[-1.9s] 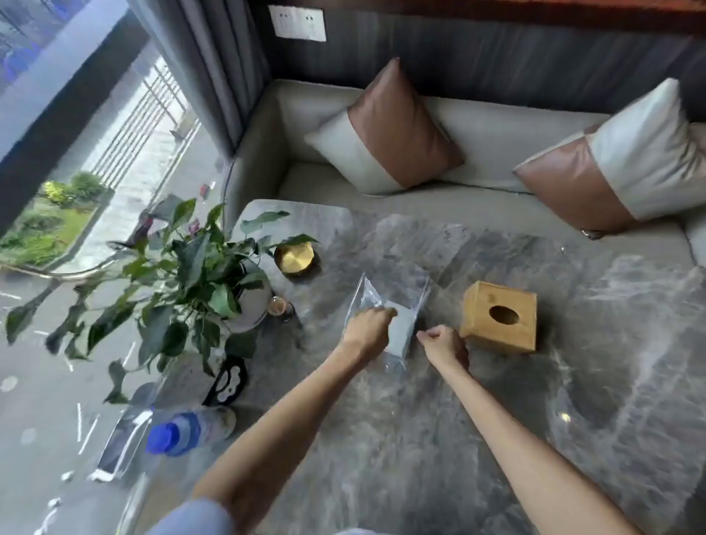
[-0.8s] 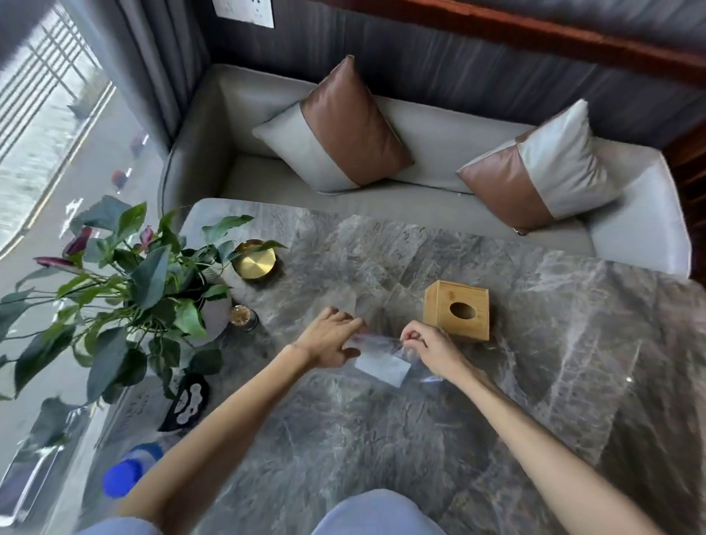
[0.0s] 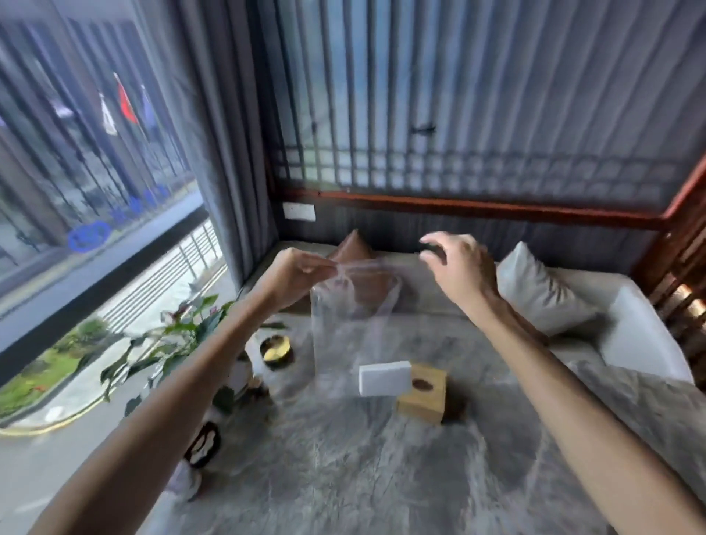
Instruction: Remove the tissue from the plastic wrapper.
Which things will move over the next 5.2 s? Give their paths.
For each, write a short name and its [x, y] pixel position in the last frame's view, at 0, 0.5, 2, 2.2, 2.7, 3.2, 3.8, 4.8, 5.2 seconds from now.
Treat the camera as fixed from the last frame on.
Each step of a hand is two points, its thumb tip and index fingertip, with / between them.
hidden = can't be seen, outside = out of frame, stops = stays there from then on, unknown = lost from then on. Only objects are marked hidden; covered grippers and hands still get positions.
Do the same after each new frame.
clear plastic wrapper: [362, 329] [411, 296] [407, 238] [393, 251] [369, 215] [385, 205] [410, 208] [403, 243] [400, 239]
white tissue stack: [385, 378] [405, 336] [379, 270] [378, 301] [331, 271] [369, 270] [419, 281] [400, 303] [408, 318]
left hand: [332, 274]/[334, 269] [454, 202]/[436, 195] [425, 129]/[435, 136] [384, 152]/[399, 150] [364, 149]/[380, 149] [318, 113]/[325, 76] [355, 108]/[352, 99] [410, 133]/[410, 112] [385, 130]/[380, 133]
right hand: [425, 254]/[424, 245] [426, 200]/[422, 205] [425, 117]/[420, 110] [390, 141]/[387, 126] [416, 64]/[416, 65] [448, 161]/[457, 138] [441, 163]/[445, 127] [412, 191]/[419, 163] [428, 214]/[436, 184]

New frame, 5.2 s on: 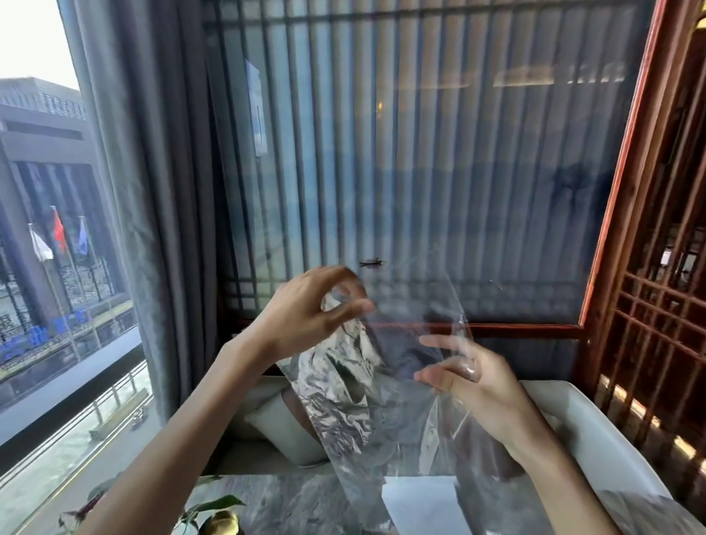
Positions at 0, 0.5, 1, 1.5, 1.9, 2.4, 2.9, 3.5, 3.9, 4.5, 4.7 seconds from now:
clear plastic wrapper: [397, 403] [405, 471] outside outside outside outside outside outside outside outside outside
white tissue stack: [426, 507] outside outside outside outside outside outside outside outside outside outside
left hand: [375, 300]/[365, 297] [392, 381]/[374, 390] outside outside outside outside outside outside outside outside outside
right hand: [421, 373]/[419, 339] [467, 440]/[453, 417] outside outside outside outside outside outside outside outside outside

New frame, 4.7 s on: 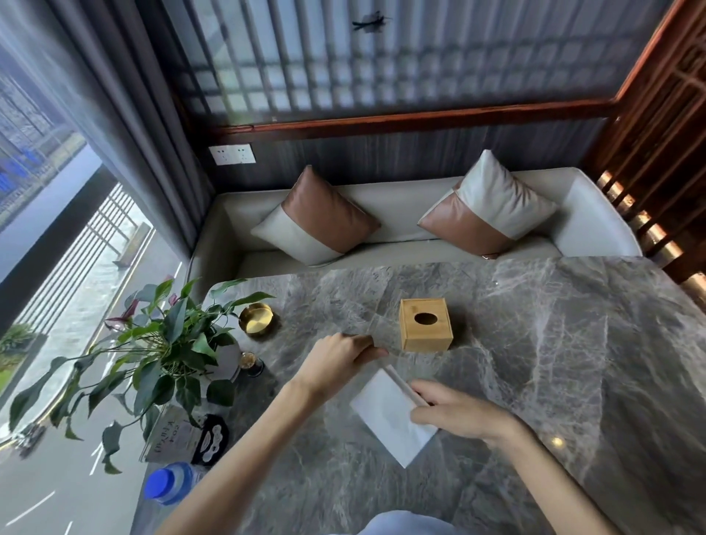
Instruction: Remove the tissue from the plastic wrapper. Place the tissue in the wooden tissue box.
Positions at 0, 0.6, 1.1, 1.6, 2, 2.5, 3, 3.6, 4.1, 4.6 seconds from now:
clear plastic wrapper: [370, 397] [354, 372] [356, 377] [331, 395] [321, 396] [329, 391] stops
white tissue stack: [394, 416] [504, 350] [515, 371] [501, 392] [494, 396] stops
left hand: [385, 346]/[364, 352] [360, 316]/[351, 318] [382, 408]/[381, 406] [315, 454]/[336, 420] [326, 452]/[337, 420] [340, 445]/[350, 413] [349, 442]/[355, 410] [360, 323]/[351, 336] [392, 267]/[382, 275] [412, 315]/[404, 304]
right hand: [411, 416]/[400, 410] [512, 361]/[495, 342] [518, 374]/[513, 366] [504, 394]/[499, 389] [495, 399]/[504, 397] [508, 405]/[514, 387] [513, 404]/[510, 378] [496, 310]/[495, 325] [473, 265]/[474, 274] [443, 323]/[441, 297]

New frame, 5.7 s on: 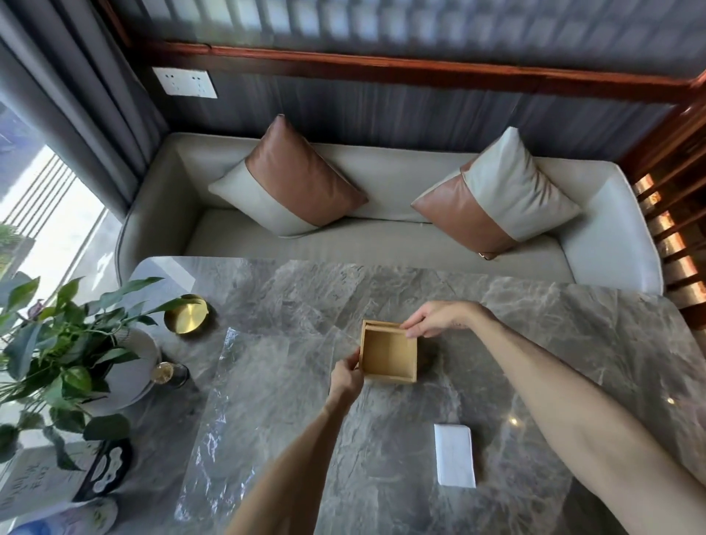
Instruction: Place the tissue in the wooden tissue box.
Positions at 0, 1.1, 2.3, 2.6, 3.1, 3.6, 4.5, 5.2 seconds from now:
white tissue stack: [455, 454] [453, 456] [487, 398] [479, 394] [488, 399] [453, 354] [382, 415] [384, 446]
wooden tissue box: [389, 352] [391, 355] [391, 355] [391, 355] [391, 355] [392, 356] [388, 404] [388, 457]
left hand: [367, 366]/[371, 348] [455, 464]/[457, 458] [480, 401]/[482, 378] [478, 403]/[477, 385] [384, 358]/[386, 342] [363, 365]/[372, 345] [356, 421]/[365, 387] [353, 496]/[360, 455]
right hand: [406, 338]/[401, 330] [459, 470]/[460, 472] [497, 412]/[508, 376] [484, 409]/[492, 372] [489, 400]/[485, 387] [452, 361]/[449, 345] [388, 408]/[388, 416] [367, 475]/[373, 459]

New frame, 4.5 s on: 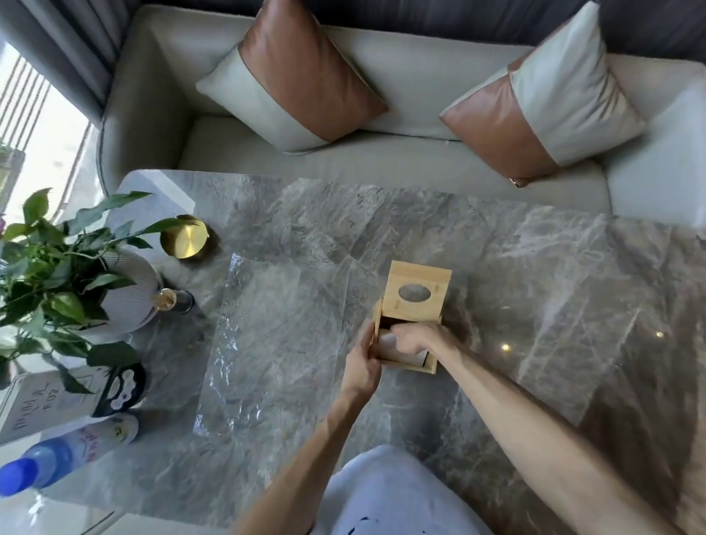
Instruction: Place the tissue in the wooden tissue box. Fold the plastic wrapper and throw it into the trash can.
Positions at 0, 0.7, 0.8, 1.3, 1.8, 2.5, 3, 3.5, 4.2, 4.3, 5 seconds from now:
clear plastic wrapper: [276, 347] [276, 347] [276, 347] [276, 347] [276, 347] [276, 347] [276, 347] [276, 347] [282, 353] [286, 356] [367, 336]
white tissue stack: [399, 350] [402, 381] [402, 386] [404, 411] [404, 411] [404, 411] [425, 302] [421, 299] hidden hidden hidden
wooden tissue box: [407, 340] [405, 390] [405, 389] [405, 396] [407, 404] [403, 397] [423, 296] [419, 294] stops
left hand: [374, 356]/[384, 322] [369, 425]/[376, 387] [370, 427]/[374, 388] [375, 419]/[377, 380] [367, 343]/[401, 352] [368, 409]/[357, 383] [409, 294]/[404, 279] [383, 319]/[389, 282] [204, 360]/[210, 359] [215, 360]/[215, 356] [289, 357]/[296, 340]
right hand: [406, 343]/[405, 350] [382, 406]/[388, 390] [383, 409]/[386, 389] [435, 413]/[431, 403] [491, 360]/[447, 358] [438, 402]/[445, 383] [468, 284]/[449, 286] [437, 312]/[450, 288] [313, 351]/[337, 341] [312, 352]/[328, 345] [465, 370]/[457, 348]

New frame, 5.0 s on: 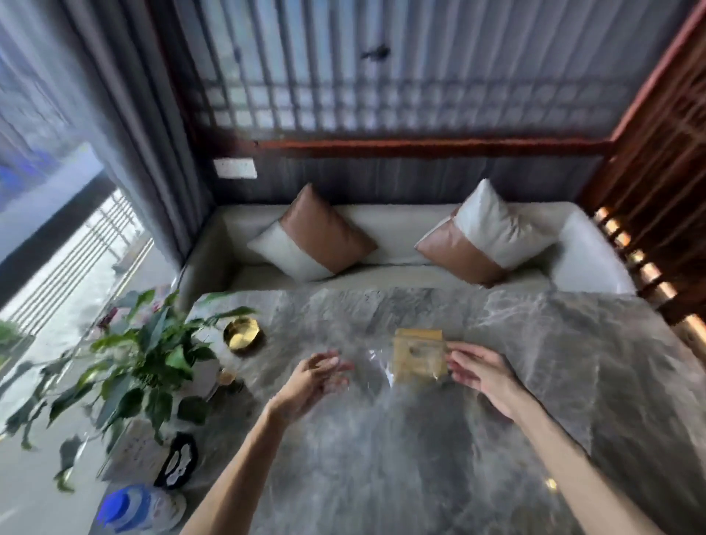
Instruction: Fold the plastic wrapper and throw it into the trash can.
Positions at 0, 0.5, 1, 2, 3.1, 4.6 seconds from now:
clear plastic wrapper: [386, 364] [569, 126] outside [541, 154] [659, 163] [350, 255]
left hand: [337, 366]/[340, 359] [476, 164]/[489, 134] [560, 94]/[668, 76] [524, 80]/[528, 100] [595, 106]/[607, 81] [326, 249]/[321, 250]
right hand: [455, 362]/[448, 354] outside outside outside outside [431, 271]/[408, 192]

